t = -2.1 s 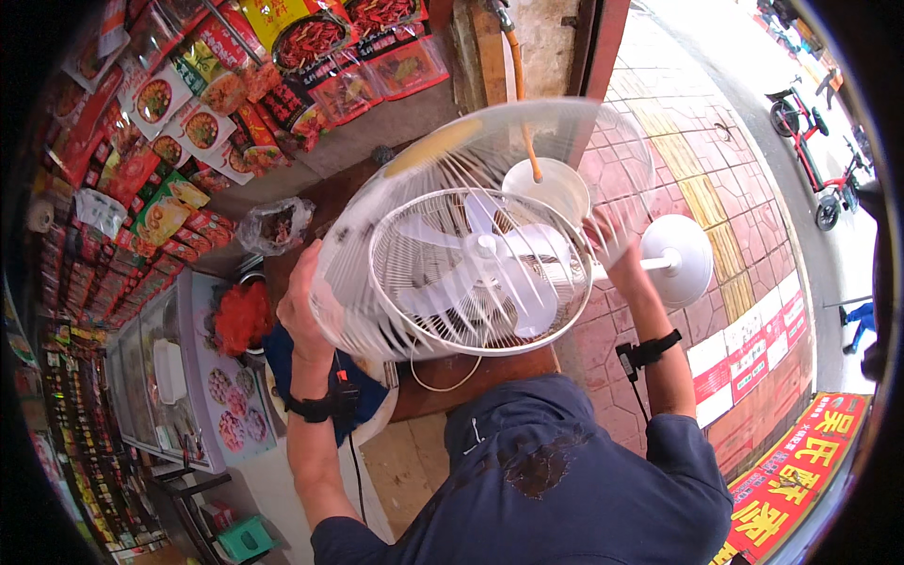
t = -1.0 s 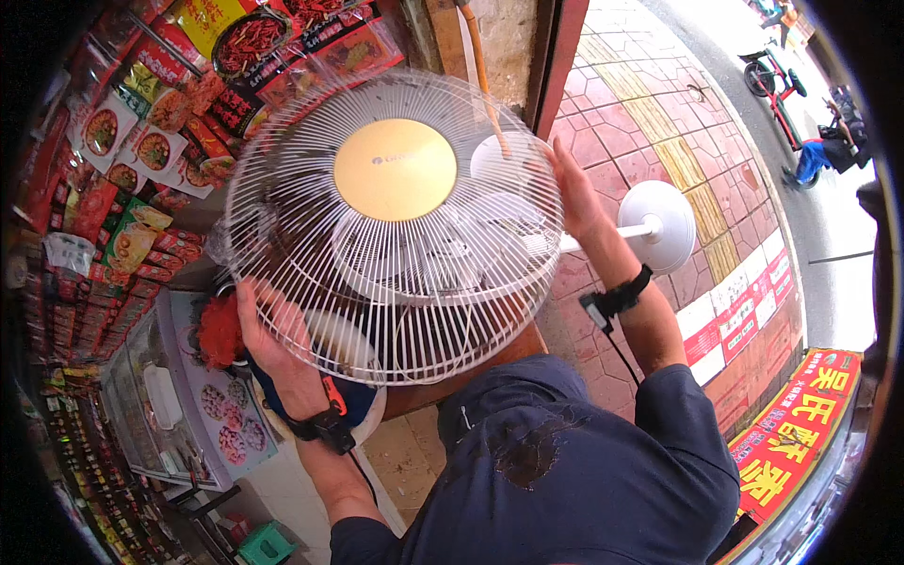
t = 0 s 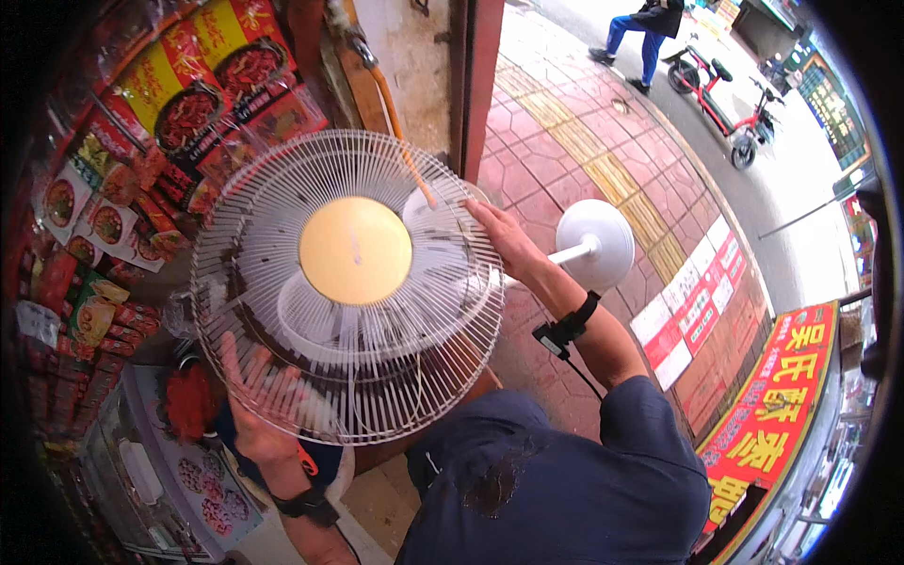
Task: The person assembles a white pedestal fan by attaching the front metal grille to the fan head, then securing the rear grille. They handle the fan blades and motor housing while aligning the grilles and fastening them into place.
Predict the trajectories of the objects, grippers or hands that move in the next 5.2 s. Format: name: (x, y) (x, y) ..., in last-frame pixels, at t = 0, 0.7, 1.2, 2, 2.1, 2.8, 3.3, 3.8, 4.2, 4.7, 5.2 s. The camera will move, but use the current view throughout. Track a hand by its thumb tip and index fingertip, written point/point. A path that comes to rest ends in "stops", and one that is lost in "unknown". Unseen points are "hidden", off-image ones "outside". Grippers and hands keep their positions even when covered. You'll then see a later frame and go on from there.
white wire front grille with gold centre cap: (350, 280) (308, 291) (360, 329) (404, 351) (405, 342) stops
white pedestal fan: (431, 299) (424, 297) (445, 316) (454, 323) stops
left hand: (240, 387)/(229, 347) (210, 361)/(215, 343) (278, 396)/(269, 385) (340, 440)/(314, 420) (341, 427)/(317, 408) (334, 421)/(316, 401) (328, 414)/(308, 398) (321, 421)/(305, 405) (325, 418)/(307, 405) (324, 414)/(308, 398) (325, 414)/(305, 396)
right hand: (470, 201)/(452, 207) (474, 257)/(477, 264) (496, 311)/(490, 289) (501, 343)/(491, 318) (501, 345)/(491, 320) (511, 354)/(494, 325) (512, 352)/(495, 322) (514, 352)/(495, 325) (513, 351)/(495, 324) (513, 354)/(493, 324) (508, 345)/(493, 309)

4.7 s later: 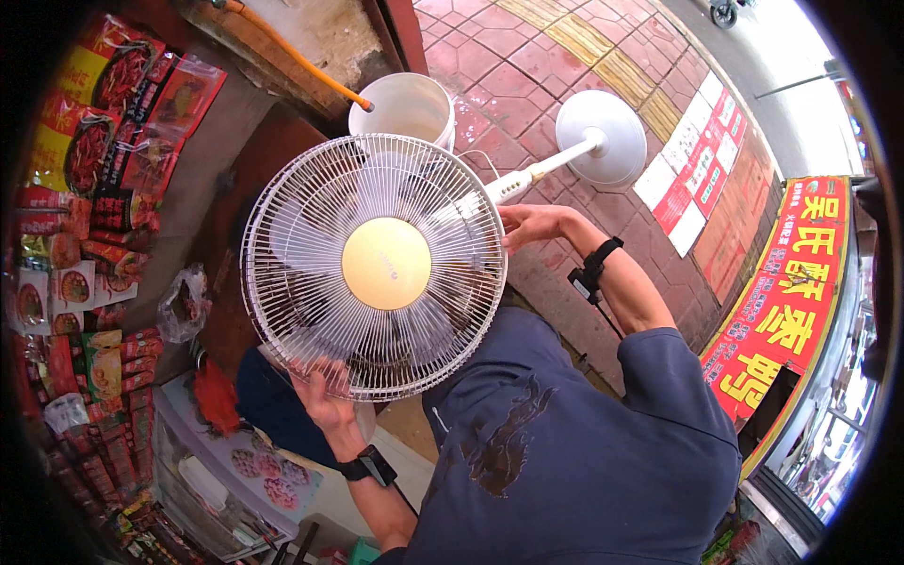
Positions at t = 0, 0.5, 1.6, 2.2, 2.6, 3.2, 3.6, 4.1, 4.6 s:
left hand: (313, 372)/(295, 360) (314, 372)/(292, 358) (325, 357)/(286, 350) (276, 335)/(269, 336) (294, 320)/(251, 308) (302, 307)/(249, 290) (296, 312)/(247, 297) unknown
right hand: (502, 247)/(473, 217) (491, 239)/(467, 201) (490, 234)/(475, 200) (481, 231)/(472, 196) (475, 237)/(470, 194) (464, 233)/(472, 202) (485, 217)/(479, 201) (486, 207)/(488, 204) (486, 207)/(483, 199)

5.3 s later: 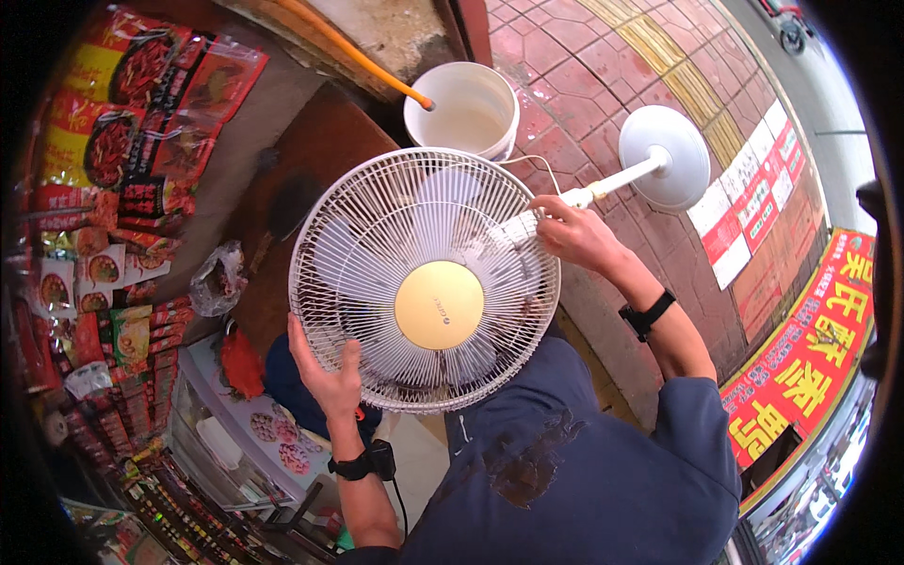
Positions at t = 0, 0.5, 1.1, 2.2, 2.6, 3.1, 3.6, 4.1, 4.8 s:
white wire front grille with gold centre cap: (429, 287) (428, 288) (428, 288) (423, 292) (423, 293) (424, 292) (430, 289) (426, 292) (389, 330)
white pedestal fan: (486, 249) (481, 248) (482, 243) (465, 252) (465, 254) (466, 252) (469, 259) (464, 265) (386, 308)
left hand: (357, 340)/(294, 317) (364, 338)/(299, 318) (366, 336)/(302, 319) (369, 332)/(308, 317) (365, 329)/(308, 317) (362, 324)/(306, 315) (326, 361)/(325, 341) (323, 347)/(330, 347) (339, 349)/(341, 337)
right hand: (550, 236)/(550, 231) (531, 198)/(519, 185) (438, 147)/(442, 157) (382, 162)/(400, 157) (386, 157)/(402, 156) (388, 151)/(408, 154) (388, 146)/(410, 146) (357, 172)/(375, 158) (331, 246)/(334, 236)

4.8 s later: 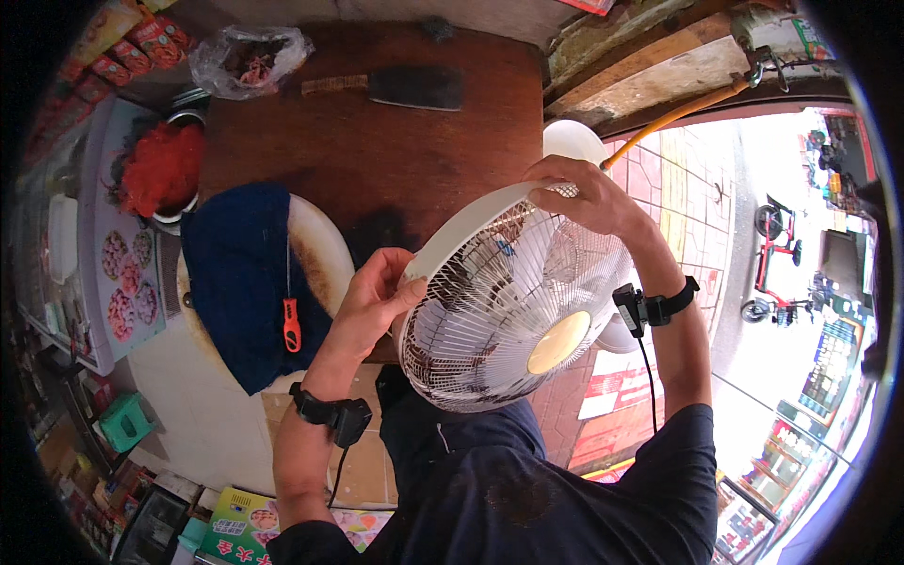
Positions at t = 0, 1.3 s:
white pedestal fan: (544, 294) (569, 317)
left hand: (426, 281)/(417, 264) (430, 346)/(400, 268)
right hand: (535, 195)/(527, 184) (588, 209)/(593, 180)

